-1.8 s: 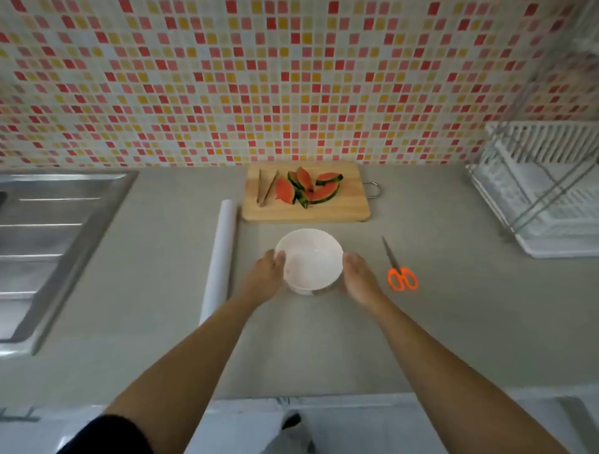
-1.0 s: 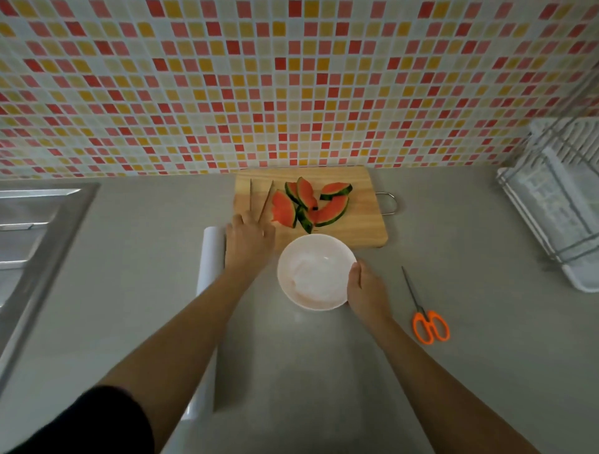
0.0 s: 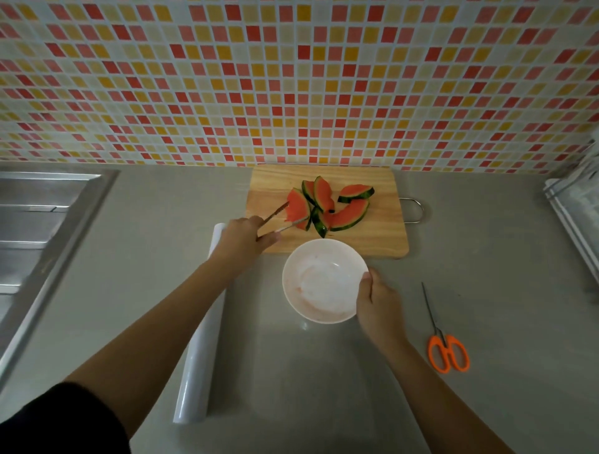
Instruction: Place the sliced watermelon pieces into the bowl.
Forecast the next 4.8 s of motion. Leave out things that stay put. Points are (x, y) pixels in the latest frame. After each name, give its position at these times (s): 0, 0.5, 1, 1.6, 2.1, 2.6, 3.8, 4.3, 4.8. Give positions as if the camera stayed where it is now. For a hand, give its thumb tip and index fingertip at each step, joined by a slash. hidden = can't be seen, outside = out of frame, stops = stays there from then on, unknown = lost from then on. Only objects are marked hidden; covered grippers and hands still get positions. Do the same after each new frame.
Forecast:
metal tongs: (279, 223) (269, 231) (278, 228) (283, 222) (296, 296) (300, 292) (307, 204) (294, 280) (303, 224)
broad watermelon slice: (298, 209) (298, 209) (298, 209) (295, 209) (323, 280) (325, 292) stops
watermelon slice with thick rind: (323, 194) (323, 194) (323, 194) (323, 194) (323, 194) (323, 194) (327, 189) (306, 271) (316, 280)
left hand: (278, 231)/(258, 231) (268, 237)/(250, 246) (277, 231)/(268, 242) (268, 236)/(260, 263) (296, 304)/(292, 293) (299, 290)/(273, 299) (301, 205)/(296, 215) (291, 285)/(282, 291) (295, 223)/(283, 239)
right hand: (366, 274)/(358, 272) (366, 274)/(357, 276) (365, 274)/(356, 279) (365, 273)/(353, 278) (366, 270)/(353, 284) (366, 271)/(353, 287) stops

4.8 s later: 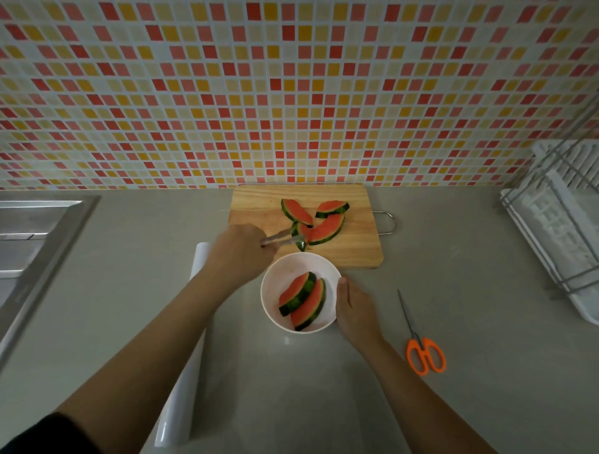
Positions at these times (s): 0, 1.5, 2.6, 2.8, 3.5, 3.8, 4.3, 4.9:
metal tongs: (282, 239) (287, 313) (293, 205) (295, 208) (297, 215) (304, 212) (306, 219) (293, 218)
long watermelon slice: (326, 229) (314, 304) stops
pointed watermelon slice: (297, 212) (297, 212) (305, 209) (309, 210) (310, 207) stops
left hand: (274, 238)/(263, 253) (296, 313)/(290, 311) (285, 211)/(284, 218) (283, 216)/(283, 223) (292, 221)/(285, 230) (296, 221)/(296, 230) (302, 233)/(295, 226) (288, 223)/(288, 235)

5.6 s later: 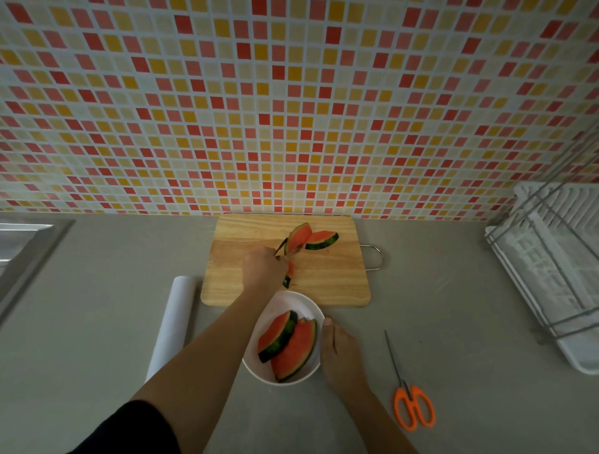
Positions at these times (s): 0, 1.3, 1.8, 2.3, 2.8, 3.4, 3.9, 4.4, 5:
metal tongs: (284, 252) (281, 245) (285, 240) (249, 340) (243, 357) (261, 352) (270, 348) (258, 356) (254, 308)
pointed watermelon slice: (298, 239) (301, 239) (297, 234) (280, 320) (281, 339) (287, 334) (287, 329) (276, 333) (277, 333)
left hand: (278, 258)/(278, 272) (275, 245)/(277, 242) (277, 242)/(272, 249) (244, 347)/(254, 337) (250, 355)/(246, 321) (244, 350)/(242, 367) (256, 342)/(261, 344) (261, 367)/(264, 347) (249, 308)/(252, 303)

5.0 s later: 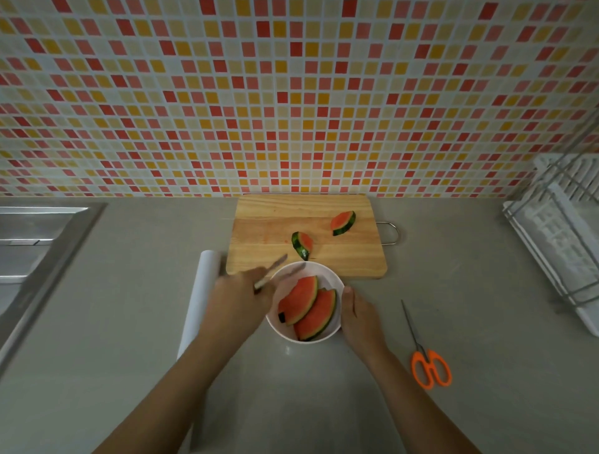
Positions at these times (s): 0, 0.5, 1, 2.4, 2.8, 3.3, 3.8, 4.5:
metal tongs: (278, 273) (325, 226) (328, 224) (278, 328) (283, 310) (288, 323) (294, 289) (266, 246)
short watermelon slice: (343, 223) (343, 223) (332, 217) (307, 315) (306, 321) (307, 313) (319, 310) (319, 310)
small watermelon wedge: (302, 245) (302, 245) (302, 245) (302, 245) (302, 245) (302, 245) (302, 245) (290, 242)
left hand: (274, 273)/(276, 270) (326, 230)/(317, 233) (322, 225)/(317, 237) (271, 312)/(257, 338) (274, 299)/(268, 318) (292, 315)/(285, 311) (293, 287)/(279, 297) (270, 244)/(255, 249)

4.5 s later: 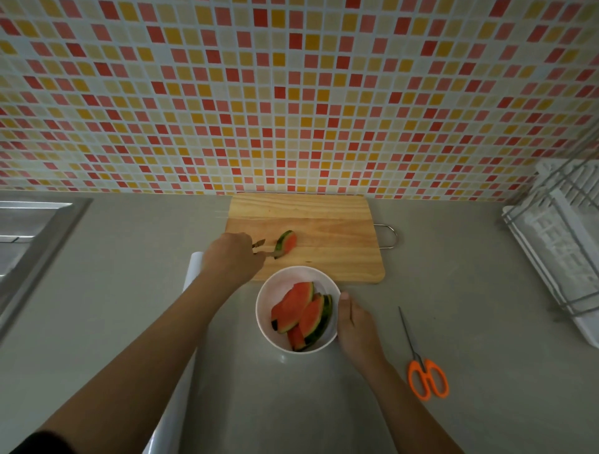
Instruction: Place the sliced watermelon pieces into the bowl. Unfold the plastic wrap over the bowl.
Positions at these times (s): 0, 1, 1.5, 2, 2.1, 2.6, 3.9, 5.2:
white bowl: (299, 309) (299, 309) (299, 309) (299, 309) (299, 309) (299, 309) (300, 364) outside
metal tongs: (260, 250) (254, 250) (273, 283) (262, 274) (250, 238) (252, 218) (245, 265) (245, 265)
small watermelon wedge: (285, 244) (276, 253) (297, 297) (297, 303) (297, 303) (297, 303) (297, 303) hidden
roll of plastic wrap: (183, 356) (183, 356) (183, 356) (183, 356) (183, 356) (183, 356) (183, 356) (253, 289)
left hand: (264, 247)/(248, 252) (243, 251)/(241, 260) (251, 275)/(247, 285) (249, 260)/(254, 260) (244, 239)/(239, 241) (249, 232)/(246, 236) (238, 314)/(245, 312) (254, 255)/(263, 248)
right hand: (344, 294)/(333, 317) (342, 293)/(331, 317) (342, 291)/(333, 318) (342, 292)/(332, 317) (343, 292)/(332, 317) (342, 295)/(333, 318) (343, 324)/(338, 352) (296, 369)/(290, 371)

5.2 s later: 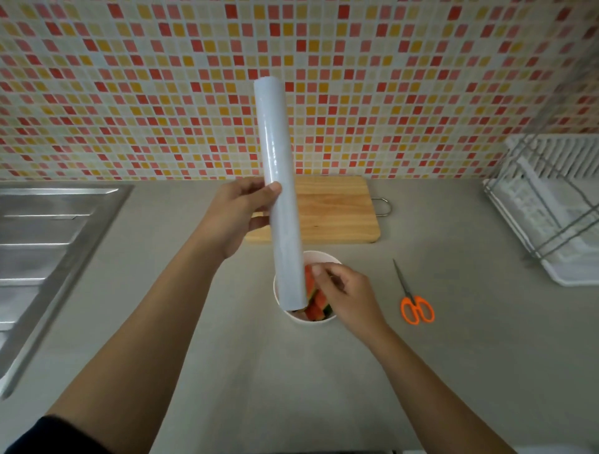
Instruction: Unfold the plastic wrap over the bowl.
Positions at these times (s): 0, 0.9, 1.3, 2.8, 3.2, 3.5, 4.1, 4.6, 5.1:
roll of plastic wrap: (281, 195) (304, 217) (306, 221) (314, 261) (298, 281) (295, 281) (298, 294) (313, 314) (322, 310)
left hand: (278, 185)/(284, 185) (299, 208)/(303, 206) (300, 213)/(303, 207) (317, 246)/(317, 227) (304, 236)/(303, 215) (296, 237)/(295, 218) (302, 250)/(299, 232) (318, 261)/(322, 256) (315, 256)/(326, 258)
right hand: (310, 271)/(306, 275) (328, 272)/(327, 261) (327, 264)/(333, 257) (328, 205)/(329, 203) (325, 201)/(323, 199) (324, 199)/(324, 197) (323, 208)/(322, 214) (329, 219)/(333, 227) (343, 206)/(342, 204)

